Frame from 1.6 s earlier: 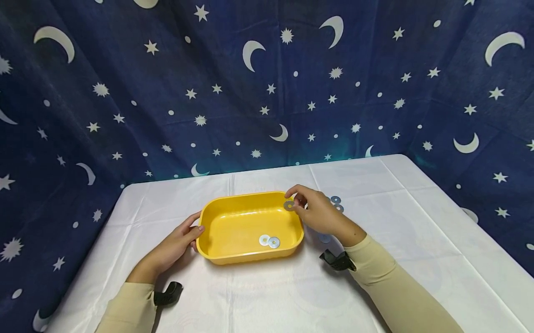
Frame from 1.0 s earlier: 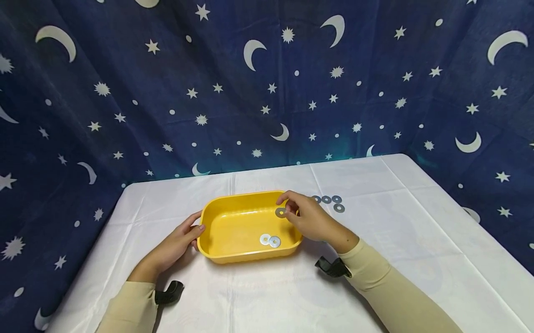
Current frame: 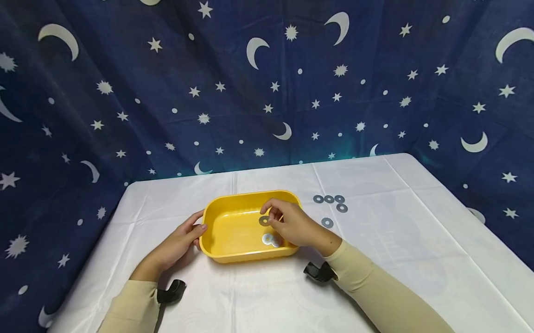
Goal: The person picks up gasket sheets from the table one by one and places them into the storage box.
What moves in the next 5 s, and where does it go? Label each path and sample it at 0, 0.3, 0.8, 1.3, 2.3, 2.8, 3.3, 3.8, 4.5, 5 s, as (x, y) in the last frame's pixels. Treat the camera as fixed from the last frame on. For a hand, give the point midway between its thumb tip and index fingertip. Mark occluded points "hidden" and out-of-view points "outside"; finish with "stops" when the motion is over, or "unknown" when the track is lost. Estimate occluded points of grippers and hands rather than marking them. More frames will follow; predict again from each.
round metal washer gasket: (264, 220) (260, 222) (257, 226) (258, 231) (259, 238) (260, 239) stops
right hand: (266, 219) (262, 222) (258, 226) (260, 230) (260, 236) (262, 236) (260, 237) (262, 238) (258, 222) (272, 214)

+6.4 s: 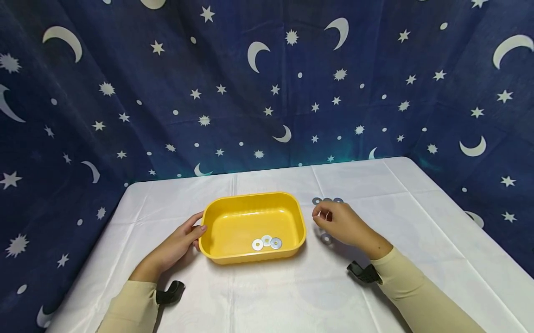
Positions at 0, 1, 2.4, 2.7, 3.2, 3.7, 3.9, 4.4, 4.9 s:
right hand: (316, 220) (327, 238) stops

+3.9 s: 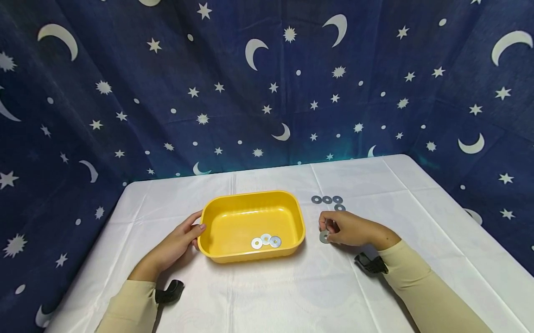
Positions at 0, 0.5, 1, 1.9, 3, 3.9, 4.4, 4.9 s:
round metal washer gasket: (325, 237) (323, 237) (322, 236) (317, 226) (310, 224) (284, 221) (269, 219) (262, 219)
right hand: (328, 237) (327, 238) (325, 238) (321, 226) (311, 225) (285, 223) (270, 219) (263, 220)

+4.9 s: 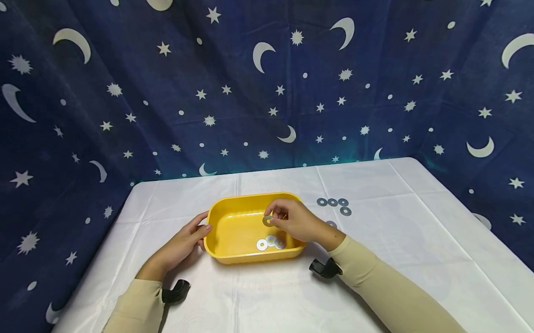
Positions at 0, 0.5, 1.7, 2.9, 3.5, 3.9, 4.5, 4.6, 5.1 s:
round metal washer gasket: (268, 220) (262, 222) (251, 241) stops
right hand: (269, 221) (264, 223) (252, 241) (256, 237) (252, 223) (262, 225) (290, 222) (293, 222) (307, 215)

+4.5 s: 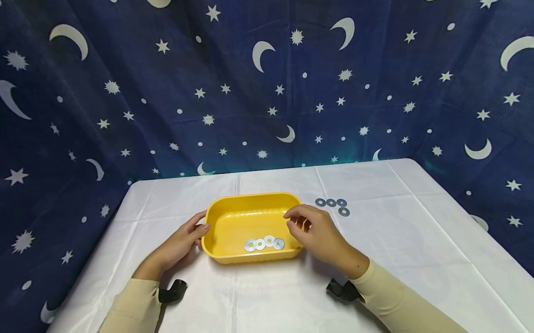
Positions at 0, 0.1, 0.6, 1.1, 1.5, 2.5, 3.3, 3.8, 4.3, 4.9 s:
right hand: (288, 223) (291, 223) (305, 216) (319, 206) (326, 208) (331, 223) stops

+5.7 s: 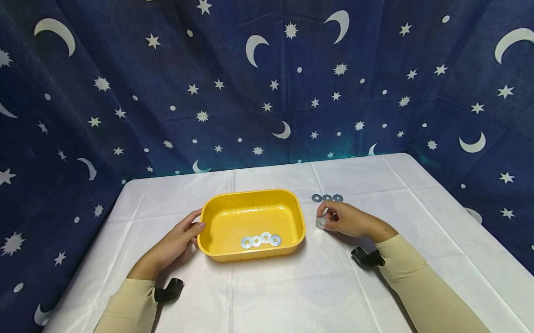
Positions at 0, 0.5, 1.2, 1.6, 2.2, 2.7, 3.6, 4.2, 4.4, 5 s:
round metal washer gasket: (321, 222) (318, 222) (310, 218) (309, 217) (293, 212) (281, 209) (264, 216) (254, 216) (254, 217) (257, 221)
right hand: (324, 223) (322, 223) (313, 220) (311, 219) (296, 214) (283, 211) (265, 217) (255, 219) (255, 219) (258, 223)

